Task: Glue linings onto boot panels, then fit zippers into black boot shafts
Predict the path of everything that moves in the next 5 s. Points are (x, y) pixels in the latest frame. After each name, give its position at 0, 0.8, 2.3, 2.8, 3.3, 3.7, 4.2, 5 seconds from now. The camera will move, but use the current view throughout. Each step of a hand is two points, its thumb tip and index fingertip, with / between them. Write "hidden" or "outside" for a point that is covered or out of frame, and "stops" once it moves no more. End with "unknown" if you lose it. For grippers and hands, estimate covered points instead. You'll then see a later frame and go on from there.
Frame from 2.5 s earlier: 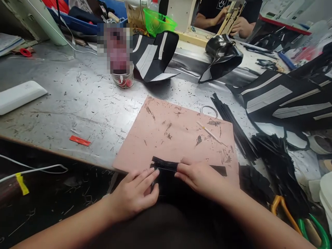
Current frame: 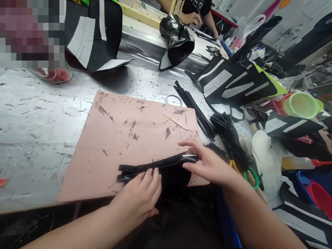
black leather boot shaft: (166, 185) (165, 182) (154, 180) (156, 186) (155, 186) (153, 183) (157, 179) (162, 180)
black zipper: (156, 165) (152, 167) (150, 161) (149, 164) (147, 166) (145, 166) (149, 163) (140, 164)
scissors with yellow and green handles: (241, 166) (241, 166) (231, 161) (220, 208) (198, 185) (205, 187) (250, 157) (251, 167)
small black zipper offcut: hidden hidden hidden hidden hidden (190, 134) (190, 134) (221, 149)
left hand: (158, 208)/(160, 180) (168, 201)/(172, 176) (178, 168)/(181, 154) (181, 171)/(182, 158) (181, 172)/(183, 159) (180, 171)/(182, 159) (181, 167)/(185, 154) (174, 159)/(172, 154)
right hand: (182, 164)/(179, 147) (185, 160)/(188, 150) (246, 174)/(243, 167) (222, 212)/(216, 189) (194, 186)/(187, 179) (203, 184)/(193, 181) (258, 164)/(258, 158) (220, 152)/(220, 149)

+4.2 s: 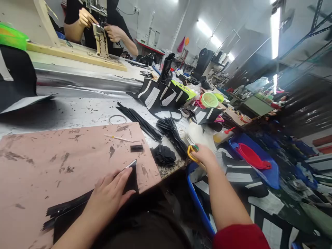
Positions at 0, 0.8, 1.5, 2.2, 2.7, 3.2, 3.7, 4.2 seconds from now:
black leather boot shaft: (101, 211) (114, 208) (121, 215) outside outside hidden (74, 198) (68, 193)
black zipper: (89, 198) (80, 204) (79, 209) (79, 226) (76, 223) (74, 220) (72, 217) hidden
scissors with yellow and green handles: (192, 149) (194, 156) stops
small black zipper offcut: (136, 148) (166, 152) hidden hidden hidden hidden hidden hidden
left hand: (129, 184)/(131, 170) (124, 179)/(122, 175) (129, 185)/(129, 184) (129, 234)/(138, 202) unknown
right hand: (195, 152)/(196, 147) (166, 154)/(166, 152) (135, 176)/(130, 180) (134, 233)/(134, 234) outside (49, 201)/(67, 190) (117, 191)/(129, 187) outside/(39, 248)

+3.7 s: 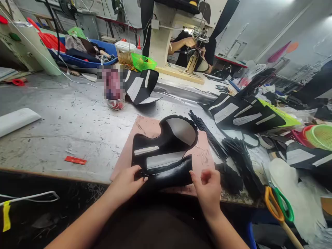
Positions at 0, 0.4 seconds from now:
left hand: (147, 175)/(143, 178) (142, 181)/(132, 177)
right hand: (192, 171)/(201, 175) (149, 173)/(151, 173)

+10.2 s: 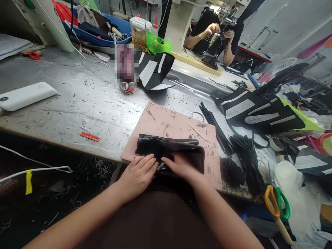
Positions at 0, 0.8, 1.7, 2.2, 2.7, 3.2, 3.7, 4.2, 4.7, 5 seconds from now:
left hand: (154, 171)/(159, 164) (151, 162)/(154, 161) (151, 162)/(153, 163) (151, 162)/(155, 163) (150, 163)/(154, 162) (151, 163)/(154, 160) (152, 163)/(155, 158) (146, 177)/(152, 167) (155, 170)/(153, 168) (153, 162)/(157, 159)

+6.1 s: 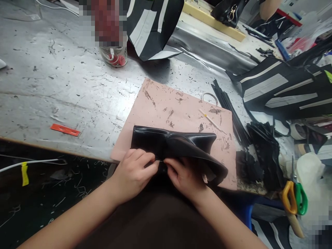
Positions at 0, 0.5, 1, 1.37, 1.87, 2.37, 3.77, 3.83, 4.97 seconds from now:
black leather boot shaft: (174, 147) (174, 147) (174, 147) (174, 148) (174, 147) (172, 149) (168, 152) (170, 151) (174, 151)
black zipper: hidden hidden hidden hidden (163, 158) (158, 159) hidden hidden (155, 162)
left hand: (154, 166)/(158, 165) (150, 164)/(158, 158) (152, 164)/(158, 157) (151, 165)/(155, 162) (148, 165)/(153, 161) (155, 184)/(165, 170) (126, 148)/(119, 147) (129, 148)/(122, 146) (129, 152)/(128, 151)
right hand: (169, 164)/(162, 160) (172, 164)/(162, 159) (170, 165)/(161, 159) (169, 164)/(163, 158) (172, 147)/(172, 141) (163, 146)/(161, 156) (158, 148)/(157, 154) (157, 149)/(157, 154) (159, 149)/(161, 149)

